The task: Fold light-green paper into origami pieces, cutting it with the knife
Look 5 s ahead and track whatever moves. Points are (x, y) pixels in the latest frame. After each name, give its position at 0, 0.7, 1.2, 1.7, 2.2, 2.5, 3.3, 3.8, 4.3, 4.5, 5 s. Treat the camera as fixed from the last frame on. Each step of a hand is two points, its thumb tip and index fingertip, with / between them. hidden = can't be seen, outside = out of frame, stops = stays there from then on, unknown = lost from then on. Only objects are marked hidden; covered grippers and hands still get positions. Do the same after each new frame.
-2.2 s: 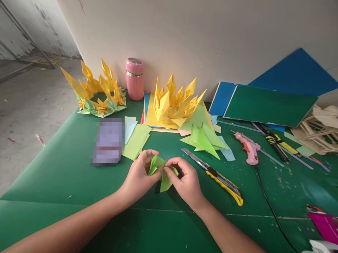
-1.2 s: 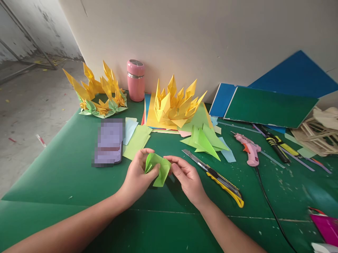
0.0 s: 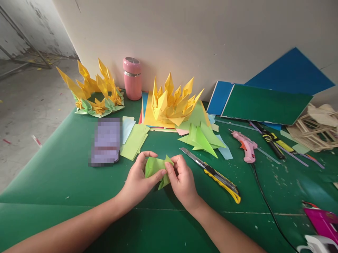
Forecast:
light-green folded origami paper: (158, 170) (153, 163) (155, 172) (159, 172) (164, 172) (167, 176) (161, 164) (161, 166) (162, 169) stops
left hand: (163, 169)/(155, 158) (160, 160)/(147, 153) (165, 167)/(160, 166) (162, 161)/(159, 157) (162, 159)/(162, 162) (167, 169)/(165, 164) (157, 160)/(159, 157) (158, 160)/(160, 156) (157, 164)/(164, 158) (159, 165)/(165, 159) (159, 166)/(167, 162)
right hand: (167, 163)/(171, 169) (161, 168)/(169, 183) (162, 173)/(179, 183) (169, 162)/(171, 171) (173, 159)/(169, 164) (173, 161)/(167, 164) (166, 171)/(169, 157) (169, 168)/(162, 163) (168, 163)/(166, 164) stops

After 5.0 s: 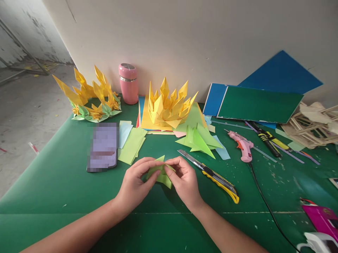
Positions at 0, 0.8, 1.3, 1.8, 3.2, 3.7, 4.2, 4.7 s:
light-green folded origami paper: (161, 173) (158, 172) (158, 172) (160, 171) (154, 166) stops
left hand: (157, 170)/(165, 165) (158, 170)/(150, 158) (159, 170)/(151, 157) (160, 168)/(153, 159) (150, 162)/(157, 158) (151, 166)/(159, 159) stops
right hand: (164, 165)/(165, 167) (162, 171)/(162, 164) (163, 172)/(165, 161) (167, 168)/(170, 160) (163, 172)/(156, 179) (162, 174)/(156, 181) (162, 170)/(157, 175) (161, 171)/(157, 176)

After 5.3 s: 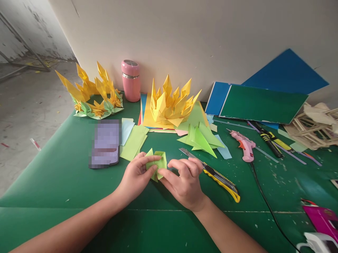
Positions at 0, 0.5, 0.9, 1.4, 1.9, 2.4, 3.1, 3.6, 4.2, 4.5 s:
light-green folded origami paper: (157, 164) (158, 165) (158, 165) (158, 164) (160, 166) (157, 173) (160, 171) (161, 168) stops
left hand: (155, 164)/(161, 159) (155, 165)/(161, 160) (156, 167)/(161, 159) (162, 169)/(160, 157) (164, 168)/(161, 161) (165, 168)/(156, 155) (162, 160)/(155, 164) (156, 157)/(152, 162) (156, 163)/(157, 165) (151, 165)/(156, 172)
right hand: (161, 169)/(161, 173) (165, 168)/(162, 175) (162, 175)/(164, 172) (162, 169)/(163, 174) (160, 170)/(171, 179) (160, 174)/(168, 183) (164, 169)/(171, 180) (160, 171)/(167, 176) (171, 163)/(167, 166) (179, 164)/(167, 168)

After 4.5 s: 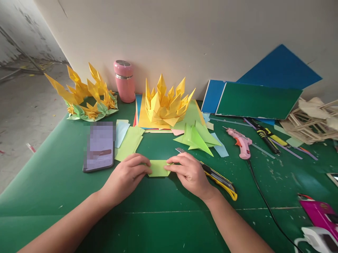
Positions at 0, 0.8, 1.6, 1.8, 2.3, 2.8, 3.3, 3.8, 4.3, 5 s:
left hand: (146, 167)/(152, 174) (138, 183)/(156, 175) (147, 181)/(157, 176) (148, 179)/(157, 175) (151, 176)/(155, 178) (148, 178)/(155, 176) (149, 177)/(149, 177) (155, 184)/(157, 177) (152, 178)/(154, 180) (152, 172)/(151, 175)
right hand: (175, 164)/(163, 169) (166, 181)/(152, 171) (176, 180)/(163, 175) (180, 174)/(171, 173) (159, 181)/(153, 163) (162, 177)/(155, 164) (162, 177)/(157, 169) (163, 178)/(158, 174) (163, 178)/(159, 180) (167, 171)/(166, 178)

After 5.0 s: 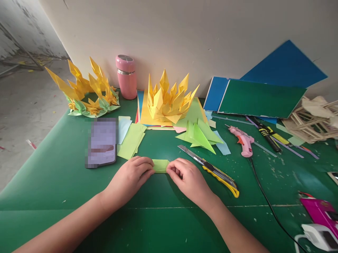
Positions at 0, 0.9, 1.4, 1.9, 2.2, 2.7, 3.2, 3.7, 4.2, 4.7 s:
light-green folded origami paper: (160, 166) (160, 166) (161, 166) (159, 166) (160, 166) (161, 165) (161, 165) (162, 174) (160, 177) (163, 177)
left hand: (154, 168)/(153, 172) (152, 164)/(150, 172) (151, 165)/(154, 171) (145, 167)/(149, 171) (145, 166)/(151, 172) (145, 177)/(158, 175) (150, 182)/(166, 172) (156, 179)/(158, 181) (162, 190)/(160, 181) (157, 185)/(164, 189)
right hand: (169, 168)/(168, 175) (169, 168)/(169, 173) (172, 168)/(174, 176) (172, 168)/(174, 175) (172, 168)/(174, 175) (173, 169)/(169, 165) (168, 166)/(164, 160) (178, 166)/(161, 165) (168, 174)/(160, 173) (164, 186)/(162, 183)

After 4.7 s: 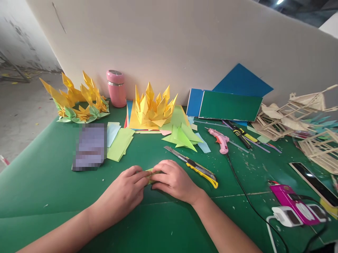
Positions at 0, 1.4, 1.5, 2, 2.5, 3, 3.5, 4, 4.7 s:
left hand: (143, 184)/(151, 187) (145, 184)/(146, 189) (144, 183)/(147, 188) (144, 181)/(141, 190) (144, 177)/(144, 186) (145, 176)/(145, 185) (143, 175)/(140, 185) (143, 177)/(141, 186) (145, 176)/(144, 187)
right hand: (150, 184)/(149, 182) (152, 186)/(153, 186) (152, 184)/(152, 185) (155, 179)/(156, 185) (154, 180)/(156, 184) (155, 178)/(157, 184) (156, 178)/(158, 184) (156, 178)/(159, 184) (157, 179)/(154, 180)

